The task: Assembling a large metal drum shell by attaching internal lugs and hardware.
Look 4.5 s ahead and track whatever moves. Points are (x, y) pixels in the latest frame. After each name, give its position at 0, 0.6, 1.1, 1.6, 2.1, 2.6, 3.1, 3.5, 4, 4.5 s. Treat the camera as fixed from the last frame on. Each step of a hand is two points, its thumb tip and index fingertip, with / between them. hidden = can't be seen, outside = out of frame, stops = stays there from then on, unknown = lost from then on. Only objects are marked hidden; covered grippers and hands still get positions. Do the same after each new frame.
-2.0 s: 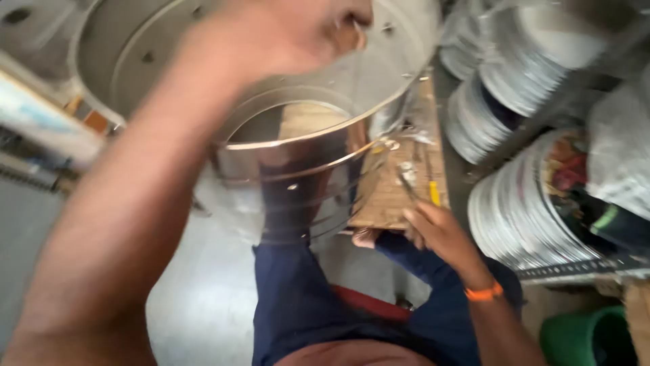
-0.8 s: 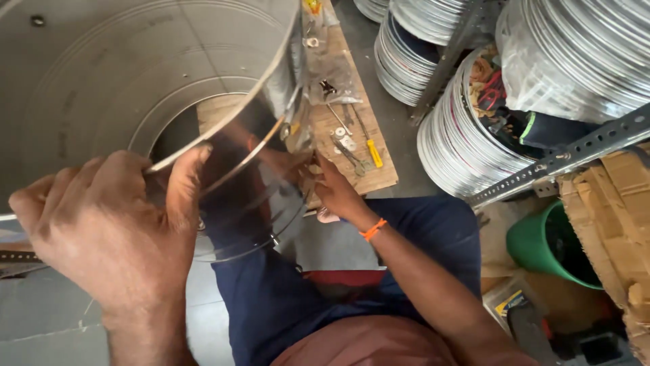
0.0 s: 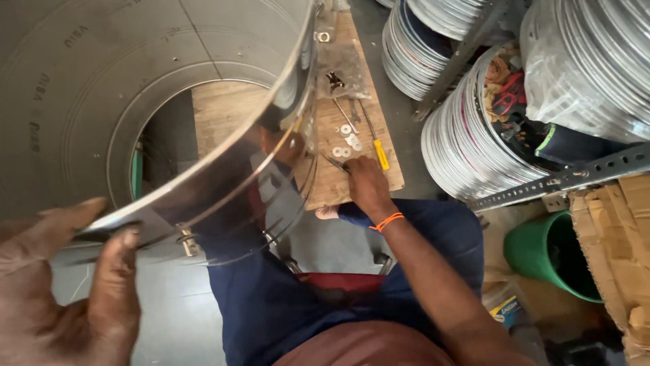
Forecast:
large steel drum shell: (168, 117) (135, 100) (166, 135) (77, 105) (77, 139) stops
metal wrench: (339, 164) (336, 181) stops
chrome eye-bolt lug: hidden hidden hidden (355, 149) (329, 256) (319, 266) (319, 257) (317, 261) stops
left hand: (128, 238)/(92, 221) (58, 240)/(46, 206) (109, 271)/(105, 259) (70, 247)/(66, 209) (321, 274)/(308, 240) (320, 275)/(312, 260) (306, 278)/(304, 262) (306, 278)/(304, 260) (310, 282)/(309, 263) (306, 276)/(304, 261)
right hand: (352, 174)/(347, 165) (342, 98)/(339, 94) (346, 75)/(326, 79) (357, 146)/(354, 145) (336, 243)/(338, 246) (329, 263)/(332, 261) (340, 247)/(335, 245) (339, 247)/(331, 246) (334, 257)/(334, 257) (328, 265)/(331, 254)

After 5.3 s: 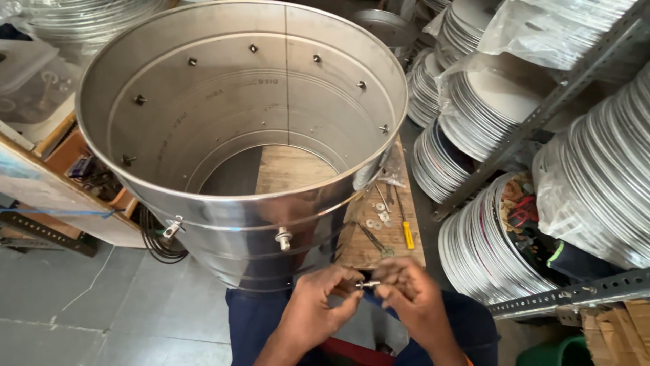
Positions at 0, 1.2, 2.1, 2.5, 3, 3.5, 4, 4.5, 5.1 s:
chrome eye-bolt lug: (368, 285) (365, 292) (363, 290) (359, 289) (354, 297) (363, 299) (365, 299) (369, 286) hidden
small metal nut: (360, 286) (356, 292) (356, 291) (353, 290) (351, 297) (352, 298) (356, 299) (346, 291) hidden
left hand: (360, 294)/(359, 279) (356, 300)/(356, 292) (356, 298)/(355, 289) (354, 296)/(355, 289) (354, 304)/(354, 296) (353, 304)/(354, 301) (352, 301)/(356, 301) (347, 292)/(349, 292) (331, 298)/(342, 312)
right hand: (383, 292)/(386, 266) (372, 300)/(375, 280) (374, 295)/(371, 279) (369, 295)/(368, 271) (361, 301)/(362, 305) (362, 306)/(362, 304) (363, 307)/(365, 300) (367, 292)/(369, 288) (391, 216)/(396, 211)

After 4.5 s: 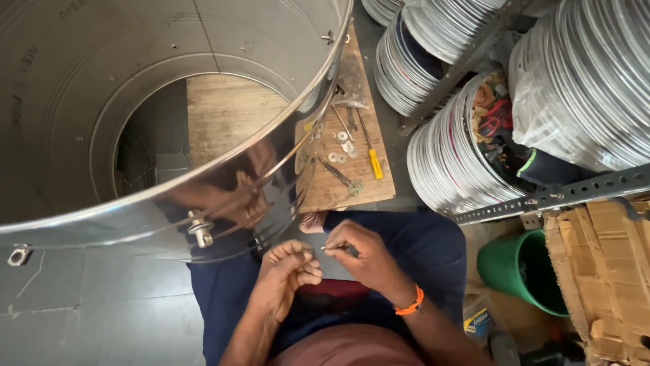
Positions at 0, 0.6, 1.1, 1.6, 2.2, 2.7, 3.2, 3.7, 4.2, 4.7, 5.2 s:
chrome eye-bolt lug: (329, 247) hidden hidden hidden (347, 220) (348, 229) (338, 236) (330, 228) (328, 145) (306, 139) (302, 146)
small metal nut: (307, 253) hidden hidden hidden hidden hidden hidden hidden (289, 291) (291, 291) hidden
round flat washer: (347, 147) (347, 147) (345, 149) (349, 168) (344, 238) (319, 238) (331, 248) (340, 245) (351, 162) (310, 153) (293, 159)
left hand: (307, 253)/(310, 254) (291, 261)/(305, 274) (303, 274)/(308, 282) (301, 267)/(304, 273) (332, 236)/(332, 235) (308, 231)/(305, 242) (322, 238)/(317, 239) (329, 250)/(327, 240) (294, 298)/(298, 277) (291, 293)/(296, 285) (273, 326)/(279, 318)
right hand: (327, 254)/(329, 249) (355, 154)/(360, 148) (344, 156)/(354, 151) (354, 166)/(356, 168) (346, 229)/(345, 224) (357, 240)/(352, 222) (345, 244)/(349, 234) (340, 233)/(342, 227) (339, 154)/(341, 147) (309, 146)/(316, 139) (306, 154)/(314, 146)

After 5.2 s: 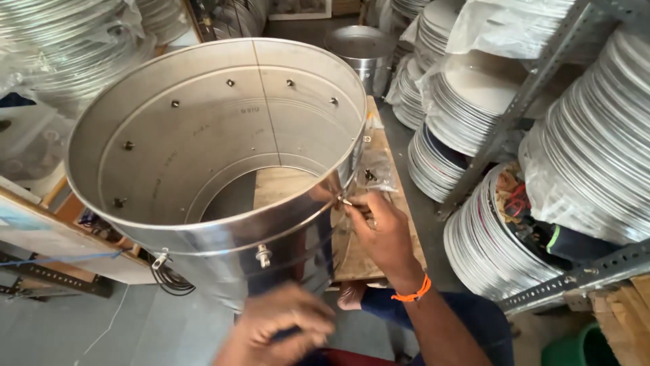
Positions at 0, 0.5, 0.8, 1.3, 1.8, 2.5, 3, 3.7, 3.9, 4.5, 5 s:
left hand: (322, 338)/(327, 329) (313, 138)/(321, 135) (318, 171)/(323, 164) (323, 201)/(329, 188) (329, 203)/(340, 187) (327, 207)/(338, 185) (335, 202)/(342, 189) (335, 203)/(343, 189) (333, 204)/(342, 187) (335, 203)/(341, 190) (333, 201)/(337, 194)
right hand: (348, 208)/(354, 201) (344, 208)/(353, 203) (342, 211)/(350, 205) (341, 212)/(350, 209) (346, 208)/(344, 205) (342, 213)/(342, 205) (342, 208)/(351, 207) (345, 211)/(353, 201) (346, 209)/(352, 219) (344, 219)/(356, 205) (345, 208)/(351, 212)

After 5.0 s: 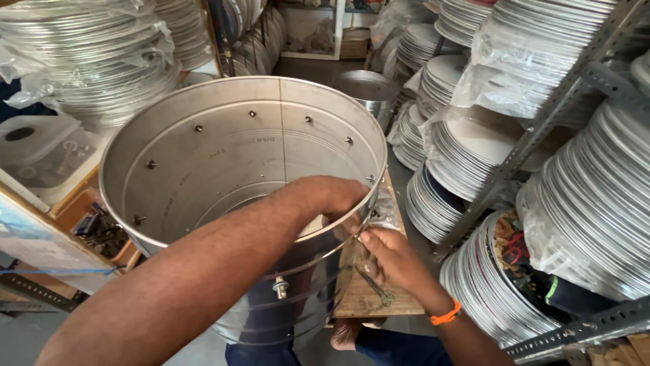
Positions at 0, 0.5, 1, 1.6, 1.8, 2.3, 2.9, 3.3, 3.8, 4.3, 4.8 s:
left hand: (353, 235)/(355, 228) (355, 240)/(359, 233) (354, 227)/(354, 217) (355, 228)/(358, 219) (353, 216)/(357, 212) (356, 231)/(358, 220) (354, 234)/(359, 229) (351, 231)/(355, 227) (355, 233)/(361, 228) (356, 230)/(357, 228) (351, 235)/(358, 231)
right hand: (364, 242)/(368, 247) (363, 240)/(360, 243) (363, 242)/(365, 240) (362, 242)/(363, 238) (361, 242)/(364, 239) (361, 240)/(362, 249) (361, 247)/(367, 243) (371, 242)/(378, 238) (365, 242)/(371, 242) (363, 237)/(371, 243) (370, 240)/(379, 235)

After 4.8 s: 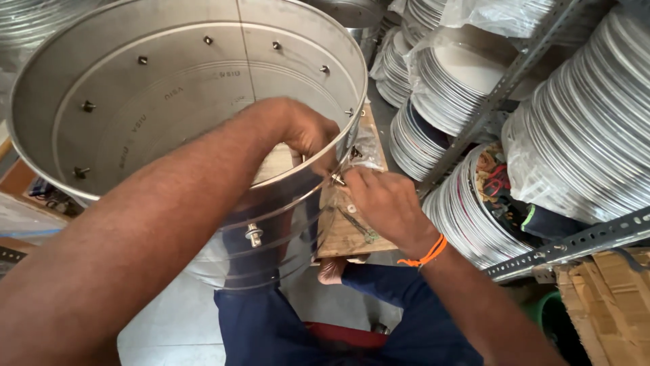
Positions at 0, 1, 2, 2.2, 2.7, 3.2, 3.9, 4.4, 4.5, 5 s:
large steel drum shell: (198, 134) (198, 134) (198, 134) (198, 134) (198, 134) (198, 134) (198, 134) (215, 172) (218, 174) (142, 208)
left hand: (325, 182)/(334, 178) (324, 179)/(336, 175) (337, 183)/(344, 178) (338, 181)/(347, 178) (342, 177)/(347, 173) (333, 176)/(340, 167) (167, 291)/(168, 289) (221, 277)/(234, 284) (223, 280)/(234, 286) outside/(2, 282)
right hand: (346, 187)/(355, 181) (344, 189)/(349, 181) (347, 182)/(345, 203) (348, 179)/(347, 194) (350, 176)/(349, 192) (349, 196)/(360, 174) (297, 184)/(300, 155) (177, 211)/(218, 193) (184, 213)/(226, 198) (280, 144)/(305, 148)

